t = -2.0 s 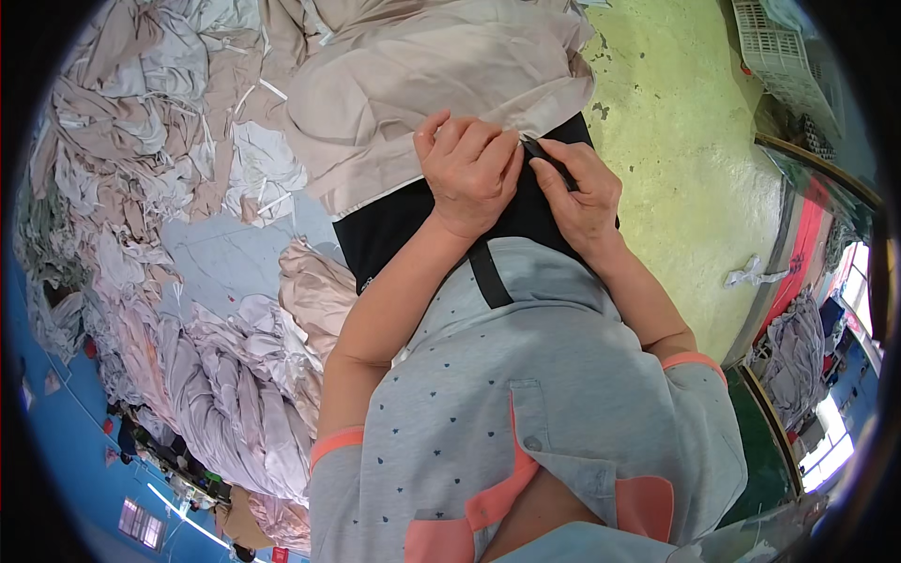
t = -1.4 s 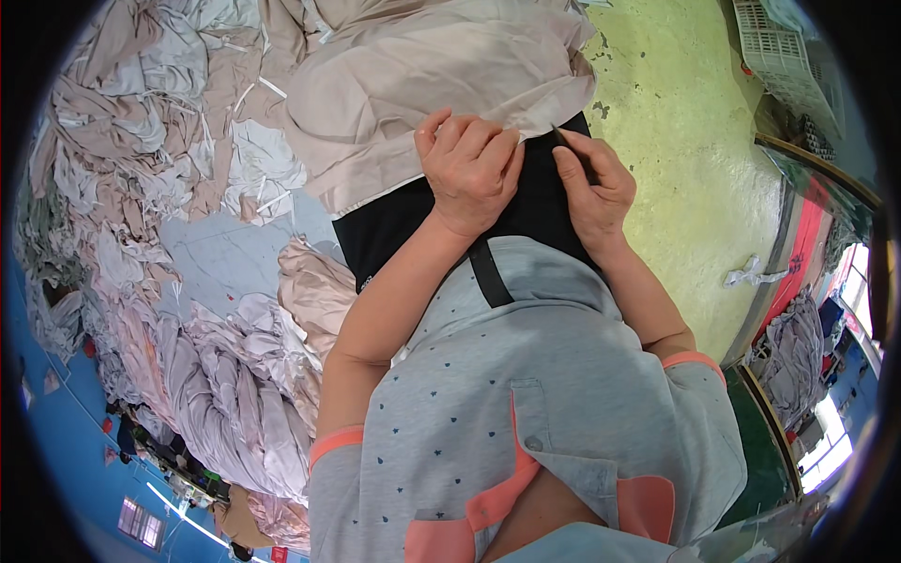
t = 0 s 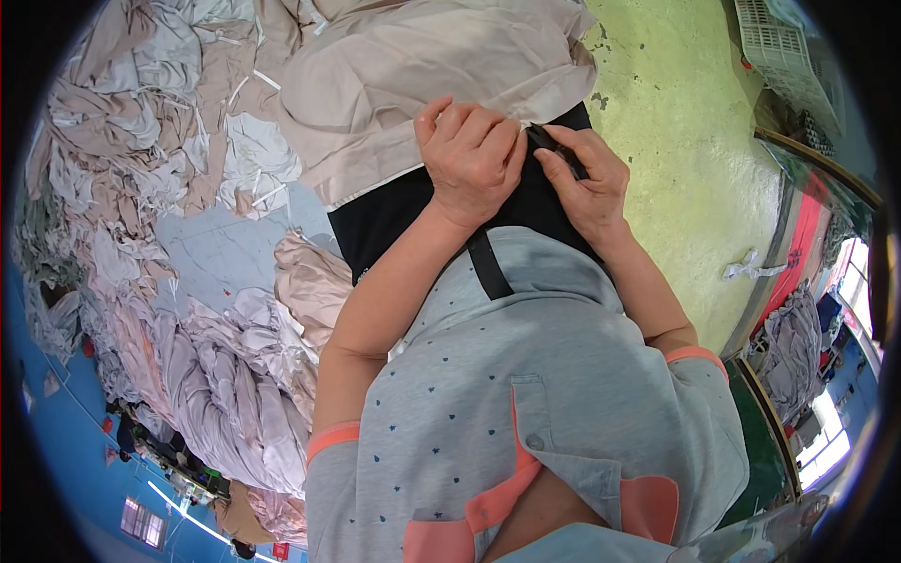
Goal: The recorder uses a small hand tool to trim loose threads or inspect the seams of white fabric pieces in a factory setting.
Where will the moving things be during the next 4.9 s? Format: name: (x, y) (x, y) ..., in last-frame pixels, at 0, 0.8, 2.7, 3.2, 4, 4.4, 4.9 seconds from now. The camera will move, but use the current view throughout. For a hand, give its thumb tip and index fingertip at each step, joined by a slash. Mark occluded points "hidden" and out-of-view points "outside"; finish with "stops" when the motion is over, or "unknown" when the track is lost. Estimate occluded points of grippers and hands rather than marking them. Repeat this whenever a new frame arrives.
beige fabric piece with white lining: (434, 73) (433, 74) (351, 14) (414, 75) (415, 76) (389, 83) (375, 90)
black thread snips: (549, 142) (579, 139) hidden (651, 105) (638, 126) (630, 113) (570, 85)
left hand: (518, 131)/(514, 127) (521, 134)/(520, 130) (119, 265)/(112, 273) (429, 209)/(431, 179) (461, 139)/(449, 105) (455, 205)/(446, 191) (331, 190)/(289, 188)
right hand: (543, 154)/(550, 132) (555, 140)/(562, 111) unknown

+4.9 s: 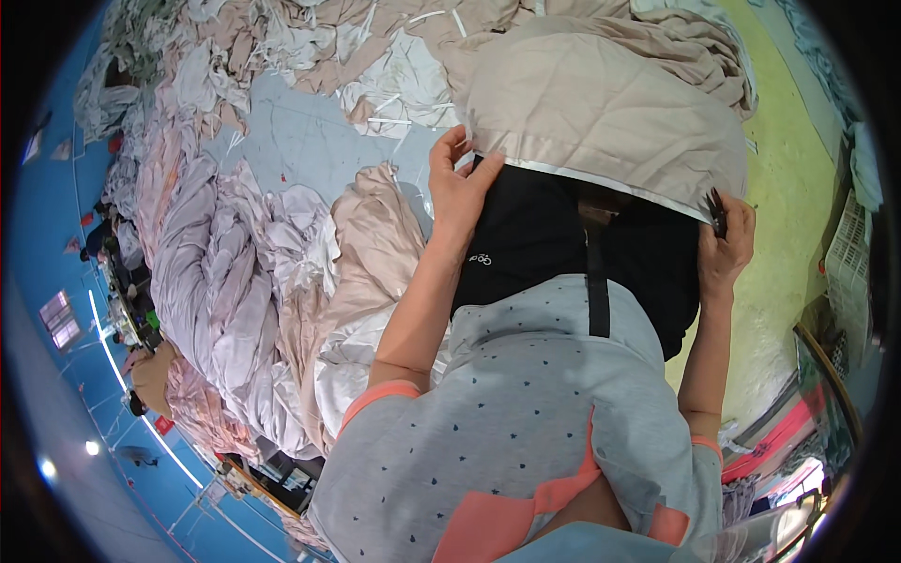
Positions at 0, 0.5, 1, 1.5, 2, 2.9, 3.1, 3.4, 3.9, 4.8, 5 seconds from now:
black thread snips: (718, 214) (762, 235) (729, 231) (531, 174) (520, 183) (519, 182) (518, 182) (517, 182) (624, 151) (597, 181) (562, 171)
left hand: (504, 161)/(459, 130) (501, 133)/(499, 133) (494, 138)/(500, 142) (483, 177)/(488, 181) (481, 182)/(486, 186) (488, 185)/(491, 191) (489, 185)/(493, 190) (489, 187)/(493, 192) (613, 250)/(616, 247) (531, 185)/(517, 174) (522, 175)/(503, 160)
right hand: (711, 221)/(721, 190) (756, 246)/(757, 218) (716, 227)/(725, 199) (549, 187)/(541, 165) (540, 191)/(528, 171) (539, 191)/(528, 172) (536, 191)/(528, 173) (536, 190)/(527, 172) (613, 159)/(620, 132) (584, 181)/(585, 163) (547, 178)/(540, 164)

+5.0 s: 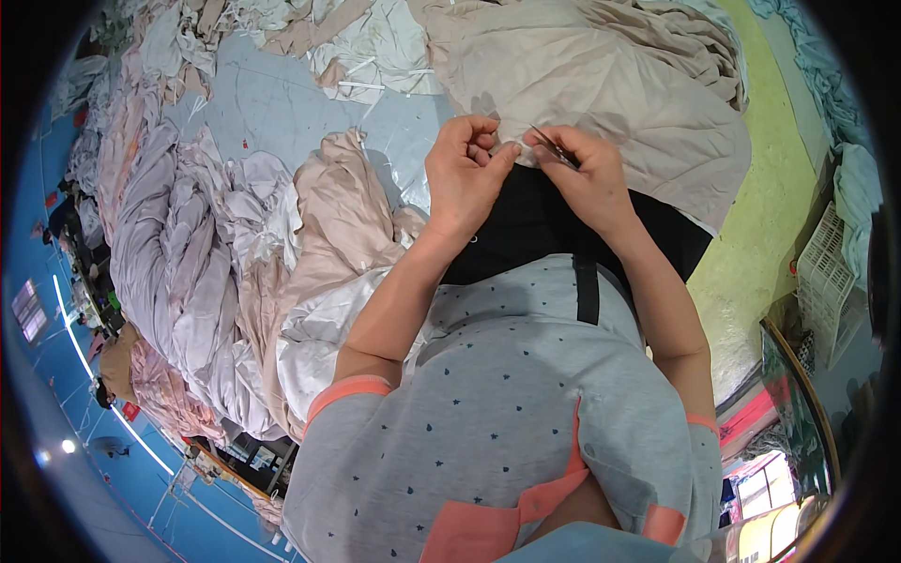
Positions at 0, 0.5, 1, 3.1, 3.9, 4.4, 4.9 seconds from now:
black thread snips: (556, 149) (533, 140) (539, 144) (528, 158) (670, 172) (718, 193) (721, 210)
right hand: (539, 155)/(533, 140) (529, 151)/(534, 136) (531, 151)/(535, 134) (546, 171)/(544, 152) (643, 170)/(668, 146) (718, 207)/(717, 166) (722, 221)/(721, 188)

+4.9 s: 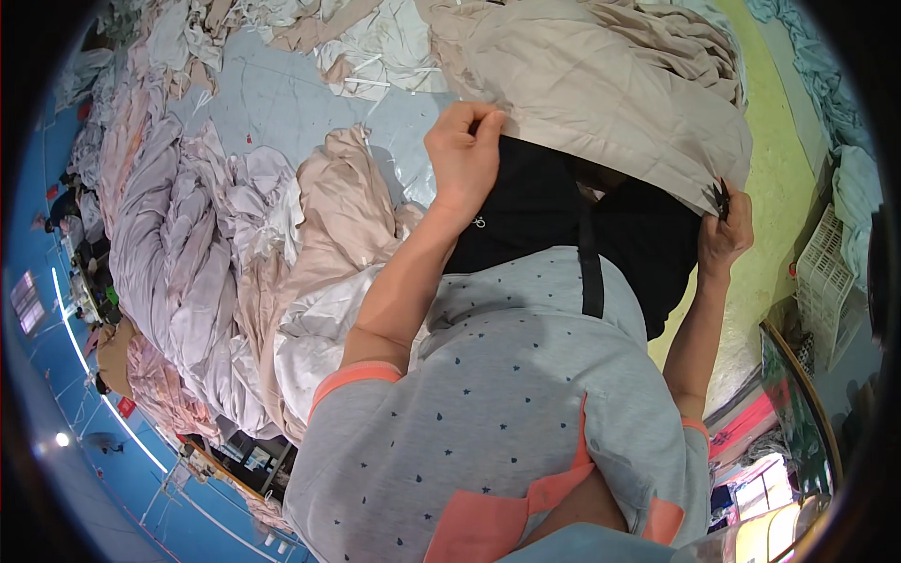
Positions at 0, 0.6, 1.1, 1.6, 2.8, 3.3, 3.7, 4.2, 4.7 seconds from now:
beige fabric piece with white lining: (608, 96) (594, 90) (604, 87) (606, 89) (586, 71) (581, 65) (575, 63) (570, 59) (569, 57)
black thread snips: (721, 201) (747, 210) (749, 207) (747, 214) (500, 108) (498, 106) (500, 104) (481, 106) (501, 96)
left hand: (500, 119)/(493, 118) (460, 112)/(459, 115) (503, 110)/(499, 109) (484, 94)/(488, 100) (481, 122)/(477, 126) (477, 120)/(473, 125) (470, 115)/(467, 116) (464, 118)/(462, 120) (460, 124)/(458, 127)
right hand: (722, 212)/(720, 180) (741, 213)/(744, 187) (747, 202)/(749, 187) (737, 208)/(745, 191) (509, 121)/(512, 106) (510, 118)/(515, 108) (508, 115)/(511, 102) (495, 115)/(500, 107) (509, 109)/(514, 95)

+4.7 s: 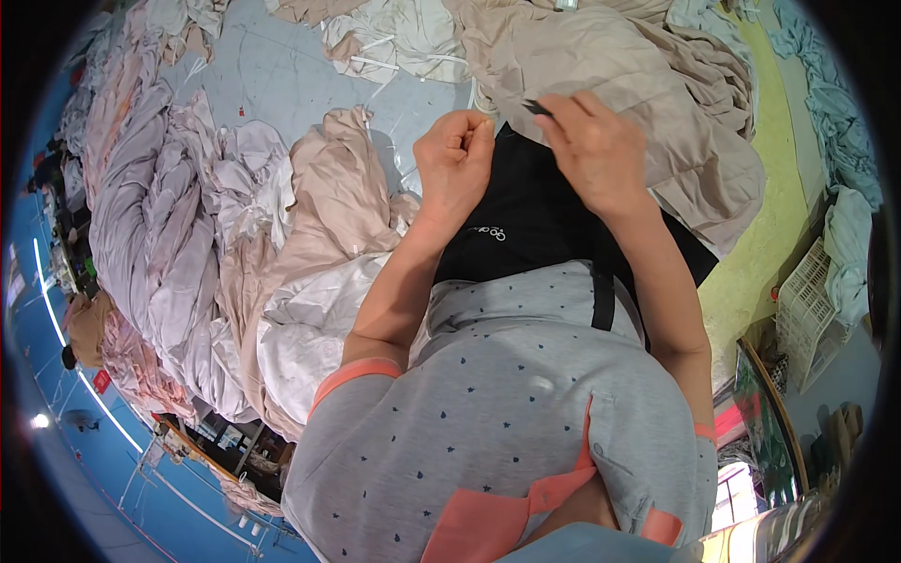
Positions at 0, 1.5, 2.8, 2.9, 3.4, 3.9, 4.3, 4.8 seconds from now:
beige fabric piece with white lining: (617, 82) (654, 119) (651, 114) stops
black thread snips: (539, 108) (689, 194) (642, 173) (641, 172) (619, 166) (614, 150) (591, 151) (581, 143)
left hand: (489, 129)/(486, 132) (567, 136)/(571, 126) (545, 126)/(553, 120) (540, 127)/(550, 122) (543, 133)/(547, 130) (549, 137)/(555, 134) (549, 143)/(555, 142) (551, 147)/(557, 146)
right hand: (546, 123)/(553, 109) (671, 184)/(689, 164) (625, 176)/(639, 152) (623, 176)/(637, 151) (603, 171)/(616, 144) (600, 154)/(608, 128) (593, 164)/(603, 140) (591, 156)/(597, 138)

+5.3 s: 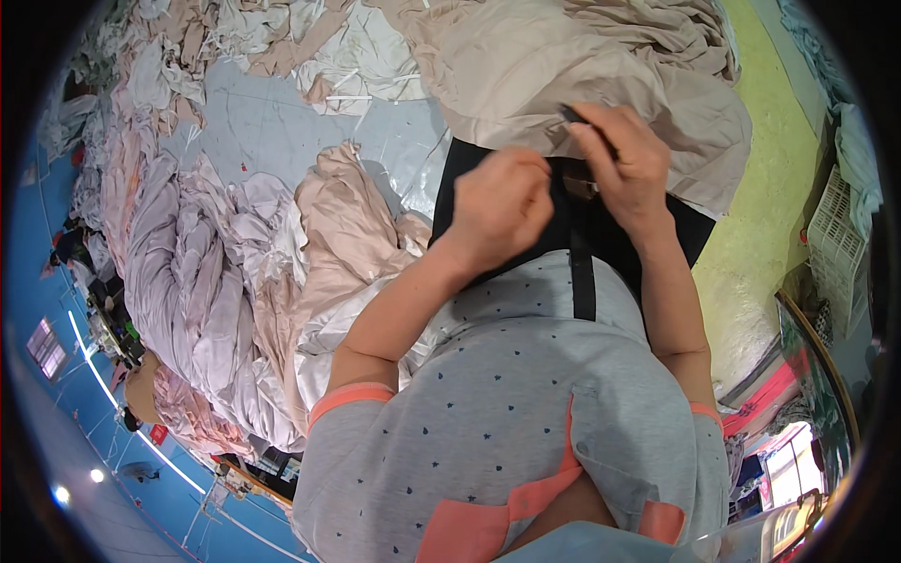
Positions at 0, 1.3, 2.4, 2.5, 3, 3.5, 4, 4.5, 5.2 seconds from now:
beige fabric piece with white lining: (580, 76) (616, 101) (624, 112) (627, 108) (633, 110) (629, 112) (632, 116) (637, 127) (664, 221)
black thread snips: (572, 115) (653, 153) (707, 192) (718, 202) (721, 195) (713, 198) (717, 208) (710, 226) (807, 252)
left hand: (540, 185)/(543, 181) (536, 133)/(538, 130) (572, 211)/(575, 182) (546, 165)/(550, 116) (449, 97)/(458, 74) (423, 100)/(417, 89) (416, 99)/(407, 97) (398, 110)/(388, 114) (425, 90)/(409, 108)
right hand: (579, 131)/(581, 110) (640, 158)/(654, 141) (673, 198)/(714, 169) (675, 210)/(728, 181) (700, 187)/(733, 173) (708, 206)/(722, 188) (714, 216)/(728, 201) (716, 233)/(726, 220) (797, 249)/(798, 247)

